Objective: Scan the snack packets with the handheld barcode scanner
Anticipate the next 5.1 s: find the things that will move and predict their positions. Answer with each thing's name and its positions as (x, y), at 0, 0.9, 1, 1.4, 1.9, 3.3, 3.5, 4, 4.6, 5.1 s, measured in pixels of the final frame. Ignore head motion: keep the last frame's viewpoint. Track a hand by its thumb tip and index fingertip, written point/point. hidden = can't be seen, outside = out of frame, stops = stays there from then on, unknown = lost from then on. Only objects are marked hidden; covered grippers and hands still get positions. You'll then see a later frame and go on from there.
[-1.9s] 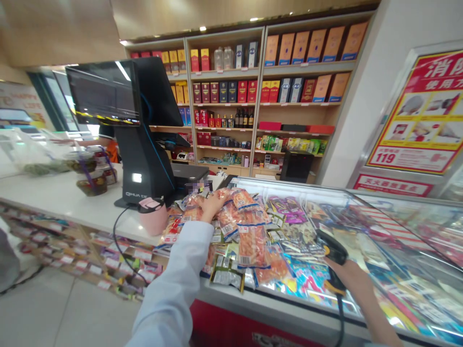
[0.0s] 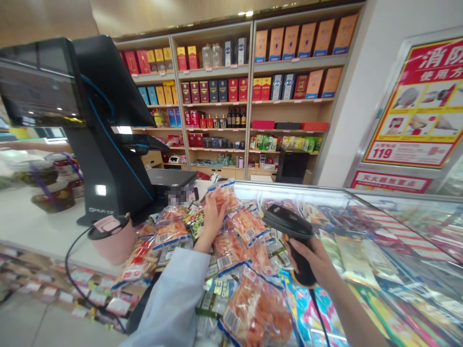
black handheld barcode scanner: (295, 239) (297, 238) (300, 237) (367, 251) outside outside outside (358, 228) (291, 227) (285, 230)
orange snack packet with blue edges: (223, 198) (224, 199) (225, 195) (234, 191) (331, 205) (373, 268) (378, 269) stops
left hand: (225, 202)/(219, 188) (225, 202)/(220, 188) (224, 200)/(218, 186) (232, 198)/(231, 176) (354, 224)/(357, 190) (413, 284)/(374, 251) (435, 240)/(373, 204) (251, 190)/(236, 179) (235, 214)/(225, 205) (243, 221)/(232, 207)
right hand: (289, 239)/(288, 250) (292, 235)/(291, 246) (295, 233)/(293, 242) (364, 246)/(345, 239) outside outside outside (361, 220)/(343, 219) (290, 218)/(286, 222) (284, 221)/(279, 224)

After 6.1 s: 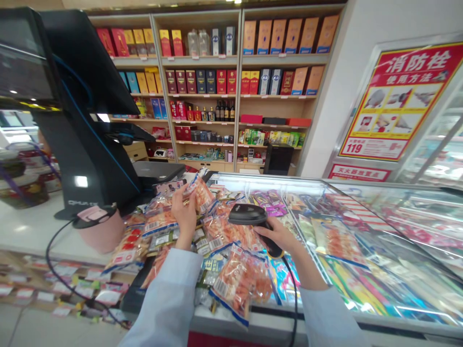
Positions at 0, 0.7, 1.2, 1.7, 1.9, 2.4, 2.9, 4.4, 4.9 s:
black handheld barcode scanner: (257, 222) (255, 222) (261, 219) (301, 230) (354, 245) outside (455, 290) (279, 217) (265, 225)
orange snack packet with blue edges: (200, 195) (200, 195) (202, 195) (211, 199) (234, 206) (330, 228) (361, 249) (418, 278) (418, 278)
left hand: (194, 192)/(189, 185) (194, 192)/(189, 185) (196, 194)/(192, 187) (208, 194)/(207, 185) (230, 194)/(233, 185) (336, 234)/(333, 225) (355, 248)/(337, 227) (195, 202)/(192, 197) (203, 219)/(190, 203)
right hand: (253, 228)/(259, 235) (253, 229)/(260, 238) (258, 223)/(261, 229) (299, 227)/(295, 230) (352, 239)/(340, 239) outside/(441, 274) outside/(437, 281) (279, 212)/(273, 215) (264, 219)/(261, 230)

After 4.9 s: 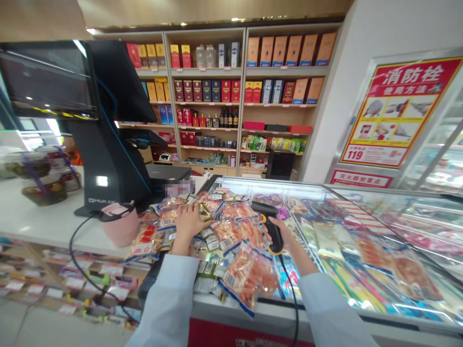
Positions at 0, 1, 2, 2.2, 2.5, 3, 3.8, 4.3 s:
black handheld barcode scanner: (270, 223) (271, 226) (286, 217) (319, 219) (384, 238) (448, 291) (442, 287) (441, 292)
small green and white snack packet: (203, 209) (210, 198) (229, 193) (235, 191) (297, 209) (343, 243) (376, 282) (376, 282)
orange snack packet with blue edges: (243, 276) (243, 276) (243, 276) (243, 276) (243, 276) (243, 276) (236, 272) (233, 268)
left hand: (211, 218)/(199, 202) (200, 196)/(207, 183) unknown
right hand: (269, 217)/(266, 227) (271, 223)/(266, 226) (287, 214)/(276, 217) (325, 215)/(311, 216) (391, 234)/(371, 231) (459, 289)/(431, 282) (450, 287)/(426, 280) (452, 291)/(422, 281)

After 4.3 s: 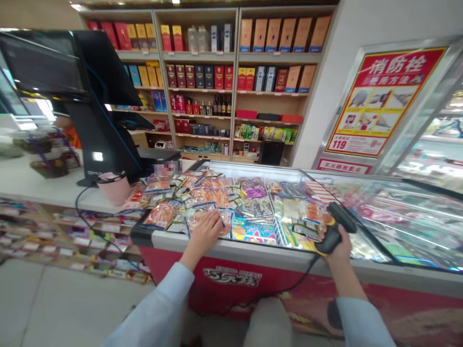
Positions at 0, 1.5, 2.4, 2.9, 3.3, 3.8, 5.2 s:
black handheld barcode scanner: (335, 228) (348, 234) (290, 210) (256, 196) (225, 191) (227, 194) (215, 195)
orange snack packet with blue edges: (158, 184) (158, 184) (158, 184) (158, 184) (158, 184) (194, 166) (207, 168)
left hand: (216, 228)/(223, 220) (271, 270)/(269, 277) (152, 290)/(152, 295) (151, 194)/(152, 193) (151, 182)/(145, 186) (184, 166)/(189, 160) (201, 174)/(205, 168)
right hand: (339, 226)/(328, 225) (354, 232)/(339, 230) unknown

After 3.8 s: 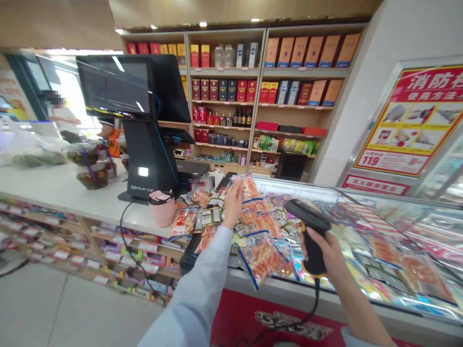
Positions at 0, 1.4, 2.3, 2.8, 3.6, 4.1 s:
black handheld barcode scanner: (311, 233) (286, 229) (375, 259) outside (327, 257) (331, 292)
orange snack packet with blue edges: (247, 188) (257, 189) (300, 211) (388, 258) (374, 257) (374, 257)
left hand: (239, 189)/(241, 181) (251, 196)/(253, 189) (294, 216)/(294, 204) (380, 267)/(381, 249) (205, 208)/(205, 203) (214, 219)/(203, 214)
right hand: (306, 230)/(303, 237) (286, 237)/(285, 238) (373, 265)/(374, 281) outside (322, 263)/(325, 279) (325, 306)/(326, 317)

